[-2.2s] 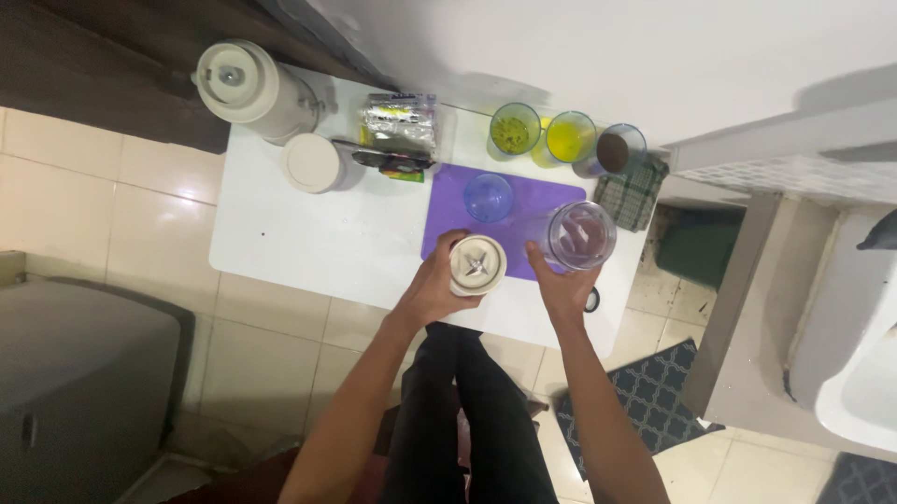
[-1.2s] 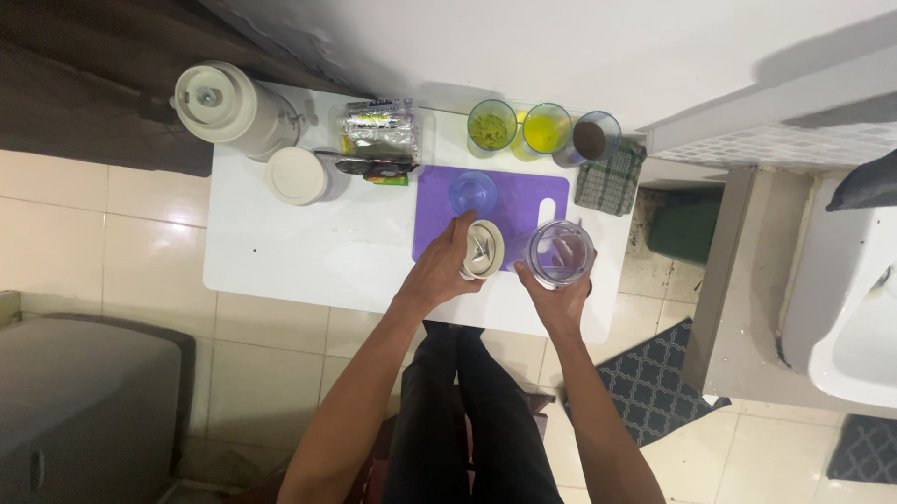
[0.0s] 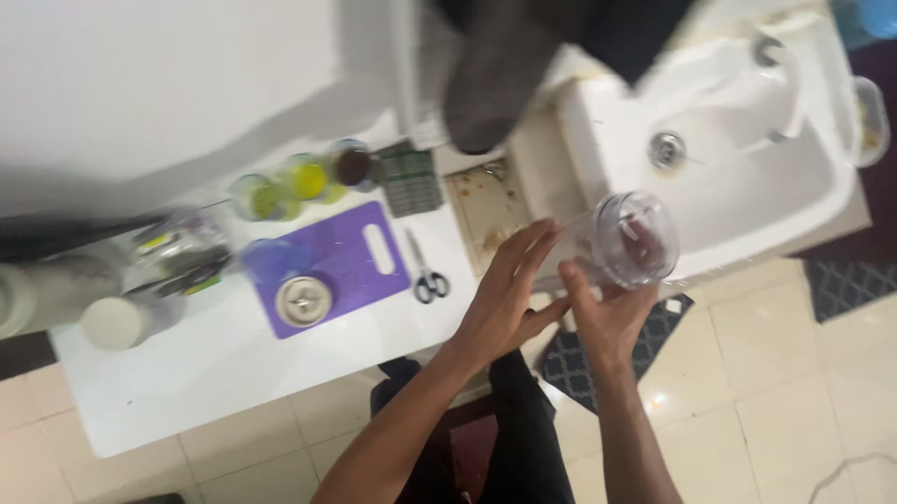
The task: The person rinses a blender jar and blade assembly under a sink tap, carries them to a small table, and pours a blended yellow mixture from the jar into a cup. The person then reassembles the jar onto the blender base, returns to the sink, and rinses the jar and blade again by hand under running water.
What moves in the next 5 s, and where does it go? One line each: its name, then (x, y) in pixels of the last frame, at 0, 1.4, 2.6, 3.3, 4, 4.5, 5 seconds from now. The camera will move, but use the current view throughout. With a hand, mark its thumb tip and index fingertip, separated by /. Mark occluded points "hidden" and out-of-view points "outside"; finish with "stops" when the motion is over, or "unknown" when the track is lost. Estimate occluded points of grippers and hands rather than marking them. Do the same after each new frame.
clear blender jar: (612, 245) (698, 132) (674, 146) stops
cream blender blade assembly: (303, 300) (303, 300) (303, 300) (297, 304) (405, 253) (665, 198) (675, 185)
left hand: (573, 307)/(555, 227) (714, 141)/(720, 102) (425, 234)/(418, 214) (278, 322)/(262, 308) (377, 267)/(365, 247) (658, 197)/(652, 167) (673, 189)/(664, 162)
right hand: (563, 266)/(630, 223) (716, 121)/(696, 144) (429, 226)/(425, 224) (303, 294)/(304, 281) (424, 252)/(430, 232) (702, 200)/(704, 190) (714, 175)/(717, 172)

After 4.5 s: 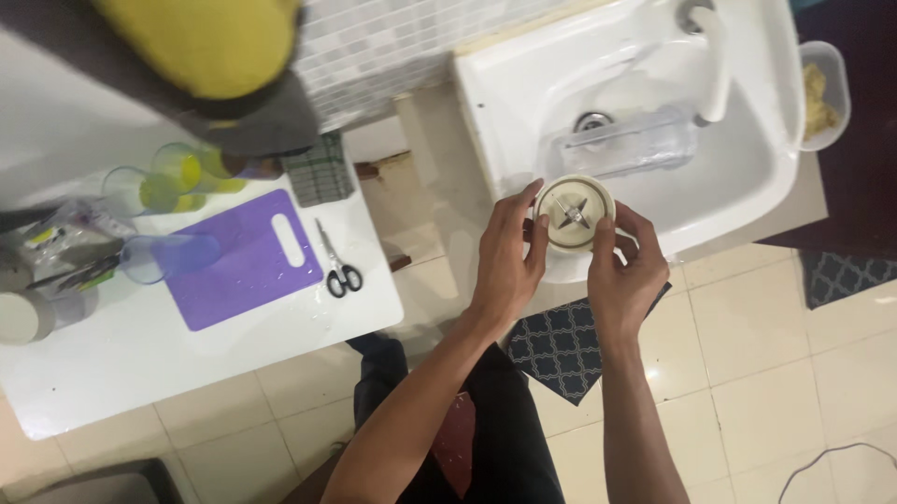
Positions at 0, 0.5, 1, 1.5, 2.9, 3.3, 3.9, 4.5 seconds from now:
cream blender blade assembly: (573, 213) (606, 190) (596, 185) (599, 186) hidden (605, 195) stops
empty blue plastic cup: (168, 256) (168, 256) (168, 256) (168, 256) (192, 272) (260, 303) (562, 274) (623, 149)
left hand: (545, 219)/(540, 182) (597, 197)/(590, 164) (588, 200)/(580, 153) (593, 198)/(575, 159) (164, 306)/(99, 289) (224, 347)/(153, 313) (574, 304)/(528, 250) (666, 158)/(599, 117)
right hand: (604, 221)/(612, 207) (648, 181)/(652, 177) (635, 175)/(639, 169) (640, 173)/(647, 164) (160, 310)/(145, 263) (222, 349)/(230, 288) (565, 334)/(612, 266) (652, 196)/(694, 129)

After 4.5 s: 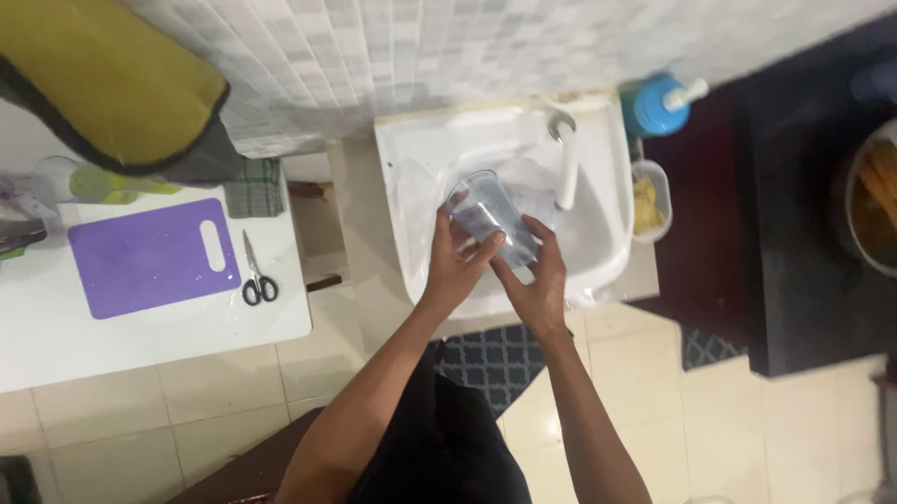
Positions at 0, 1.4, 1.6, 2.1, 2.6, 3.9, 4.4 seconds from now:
clear blender jar: (526, 206) (515, 199) (515, 200) (504, 219) (506, 216) (511, 226) (507, 226)
empty blue plastic cup: (493, 218) (435, 138) stops
left hand: (500, 236)/(466, 193) (521, 203)/(515, 175) (521, 203)/(508, 179) (494, 191)/(484, 209) (504, 199)/(488, 204) (498, 189)/(486, 224) (479, 186)/(480, 221)
right hand: (491, 261)/(526, 218) (551, 214)/(563, 200) (543, 216)/(544, 200) (527, 232)/(527, 215) (532, 228)/(537, 215) (544, 225)/(547, 218) (565, 214)/(576, 204)

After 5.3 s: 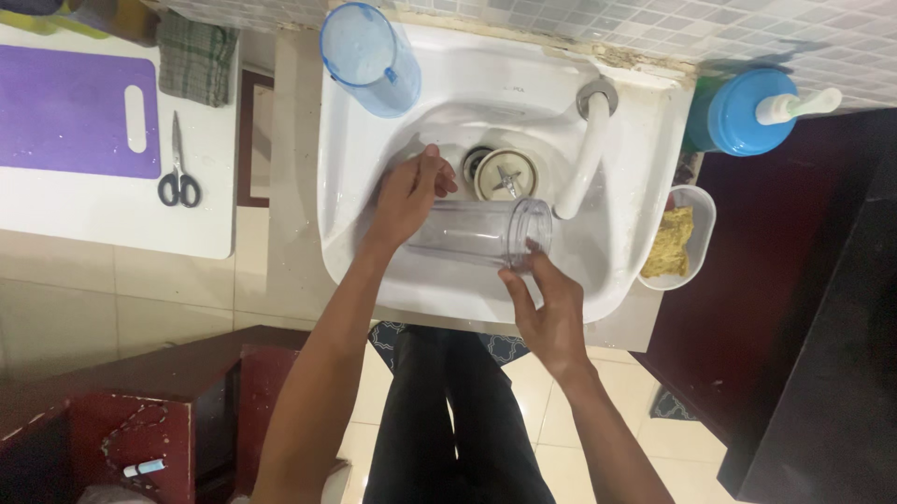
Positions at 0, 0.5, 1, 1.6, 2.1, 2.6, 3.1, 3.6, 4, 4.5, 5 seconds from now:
clear blender jar: (476, 231) (491, 216) (470, 237) (470, 249) (478, 233) (494, 216) (504, 215) (478, 239) (477, 261) (496, 231) (469, 238)
left hand: (433, 148)/(449, 180) (404, 167)/(442, 177) (423, 219)/(410, 200) (465, 293)/(441, 245) (462, 266)/(448, 205) (476, 251)/(460, 174) (474, 251)/(461, 185) (440, 270)/(439, 208) (438, 295)/(435, 194) (413, 218)/(421, 193) (400, 200)/(436, 197)
right hand: (509, 274)/(516, 268) (512, 268)/(526, 264) (542, 253)/(531, 233) (523, 205)/(506, 198) (545, 220)/(540, 198) (557, 223)/(556, 200) (565, 231)/(556, 218) (555, 257)/(548, 226) (506, 287)/(539, 231) (518, 284)/(571, 214) (502, 291)/(542, 215)

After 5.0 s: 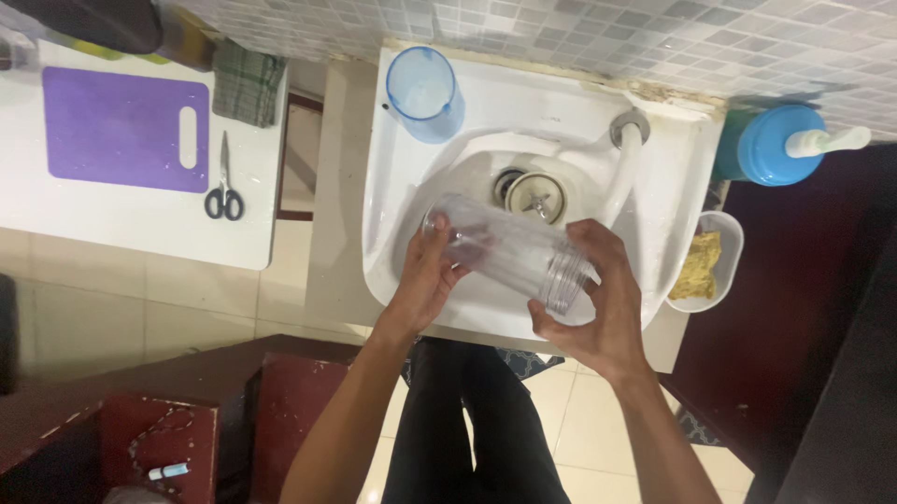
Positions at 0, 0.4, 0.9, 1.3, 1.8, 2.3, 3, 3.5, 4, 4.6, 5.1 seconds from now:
clear blender jar: (505, 252) (475, 254) (476, 240) (495, 246) (455, 231) (483, 215) (511, 214) (505, 204) (500, 207) (499, 216) (517, 226)
cream blender blade assembly: (535, 199) (535, 199) (535, 199) (535, 199) (538, 206) (568, 240) (569, 230) (577, 228) (573, 238) (542, 232) (524, 193)
left hand: (438, 215)/(471, 212) (438, 242)/(414, 200) (458, 256)/(406, 197) (469, 239)/(424, 193) (469, 250)/(406, 206) (496, 244)/(445, 200) (511, 271)/(501, 239) (502, 240)/(458, 203) (496, 226)/(445, 191) (471, 234)/(427, 204) (459, 214)/(460, 189)
right hand: (537, 304)/(579, 232) (573, 249)/(535, 230) (519, 234)/(510, 222) (544, 252)/(542, 232) (518, 233)/(562, 172) (554, 242)/(571, 204) (608, 221)/(567, 215) (556, 236)/(575, 213) (539, 251)/(600, 220) (516, 258)/(579, 209) (550, 252)/(555, 241)

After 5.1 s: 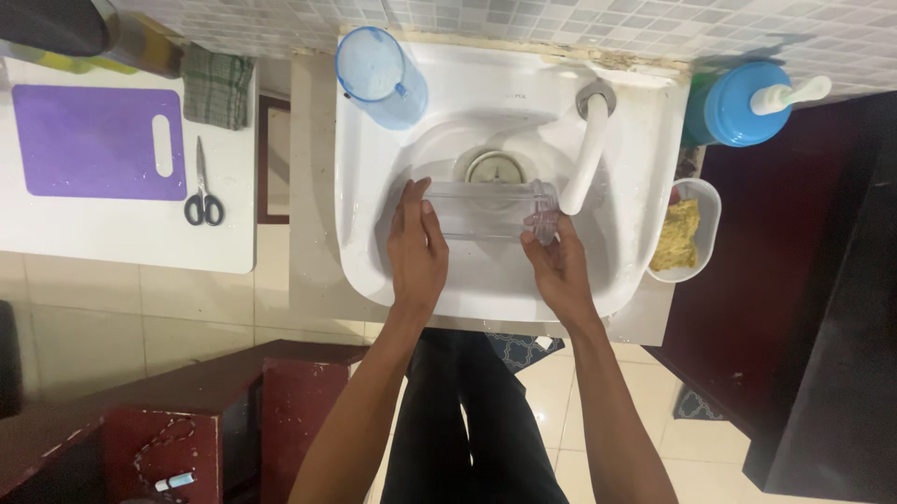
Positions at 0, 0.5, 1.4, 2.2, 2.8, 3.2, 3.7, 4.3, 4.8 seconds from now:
clear blender jar: (488, 211) (496, 218) (504, 220) (489, 246) (465, 251) (492, 234) (471, 240) (484, 229) (476, 229)
left hand: (426, 203)/(426, 178) (437, 211)/(440, 194) (442, 207)/(440, 200) (431, 225)/(436, 210) (427, 208)/(447, 200) (411, 201)/(441, 198) (438, 233)/(397, 188) (504, 304)/(448, 204) (501, 264)/(453, 205)
right hand: (524, 236)/(528, 225) (525, 243)/(536, 240) (532, 252)/(552, 243) (488, 260)/(533, 261) (478, 296)/(512, 209) (511, 274)/(551, 193) (553, 224)/(517, 211) (552, 226)/(494, 216) (517, 264)/(517, 238)

